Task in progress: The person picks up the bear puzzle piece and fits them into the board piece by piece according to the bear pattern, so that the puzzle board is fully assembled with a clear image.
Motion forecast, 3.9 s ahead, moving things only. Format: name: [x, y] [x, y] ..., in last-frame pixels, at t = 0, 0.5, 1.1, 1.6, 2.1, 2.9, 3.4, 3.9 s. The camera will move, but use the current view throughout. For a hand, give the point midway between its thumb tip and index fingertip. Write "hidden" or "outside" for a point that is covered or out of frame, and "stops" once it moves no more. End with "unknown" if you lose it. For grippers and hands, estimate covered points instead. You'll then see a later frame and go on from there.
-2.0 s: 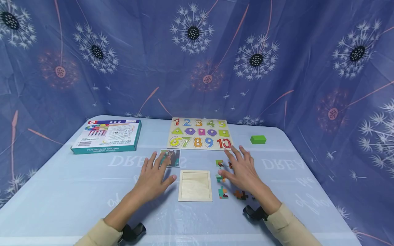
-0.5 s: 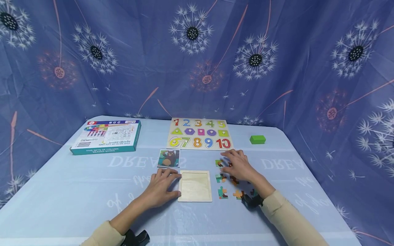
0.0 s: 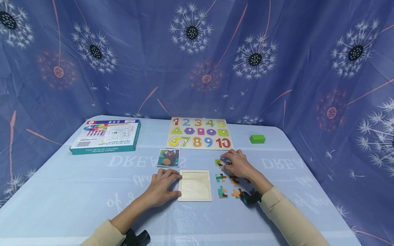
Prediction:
square wooden puzzle tray: [195, 185] [196, 183] [198, 177] stops
lime green and brown corner puzzle piece: [219, 163] [219, 163] [219, 163] [219, 163] [219, 163] [215, 161] [206, 162] [198, 164]
left hand: [181, 188] [182, 186] [185, 180] stops
right hand: [222, 163] [222, 164] [222, 164] [222, 165] [222, 165] [218, 163] [209, 164] [201, 165]

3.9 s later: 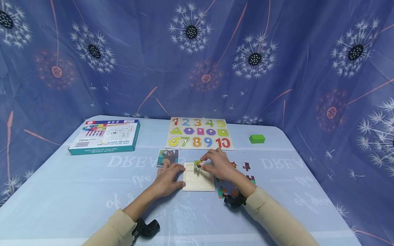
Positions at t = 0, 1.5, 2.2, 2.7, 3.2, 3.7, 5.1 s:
lime green and brown corner puzzle piece: [198, 164] [190, 168] stops
right hand: [201, 165] [193, 170] [192, 169] [192, 169] [199, 164] [213, 162] [235, 165]

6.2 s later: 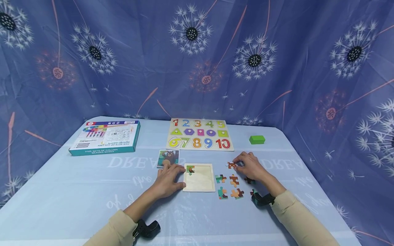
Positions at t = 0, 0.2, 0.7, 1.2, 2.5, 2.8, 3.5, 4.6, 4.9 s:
brown bear face puzzle piece: [232, 165] [231, 165] [228, 163] [220, 163] [200, 168] stops
right hand: [236, 167] [235, 166] [231, 165] [223, 165] [203, 170] stops

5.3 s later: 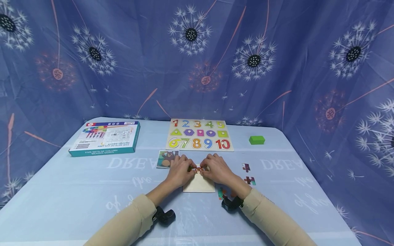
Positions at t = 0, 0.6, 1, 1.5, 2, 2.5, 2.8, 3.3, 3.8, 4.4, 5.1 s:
right hand: [201, 172] [200, 172] [201, 172] [214, 165] [233, 163] [245, 165] [250, 167] [251, 167] [251, 168] [251, 169] [243, 166]

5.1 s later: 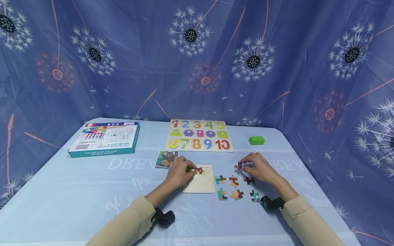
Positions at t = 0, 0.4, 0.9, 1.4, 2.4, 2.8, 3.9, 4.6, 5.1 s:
purple and brown corner puzzle piece: [239, 165] [230, 165] [216, 167] [208, 169] [207, 171] stops
left hand: [195, 173] [195, 173] [195, 173] [195, 173] [195, 173] [196, 172] [203, 172] [198, 171] [186, 174]
right hand: [243, 167] [233, 167] [219, 169] [210, 171] [208, 172] stops

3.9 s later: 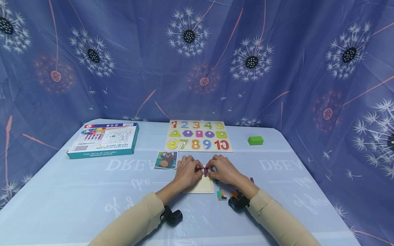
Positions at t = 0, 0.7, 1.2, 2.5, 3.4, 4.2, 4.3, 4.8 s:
left hand: [202, 173] [197, 172] [185, 174] [183, 183] stops
right hand: [207, 173] [207, 173] [207, 173] [209, 173] [221, 182] stops

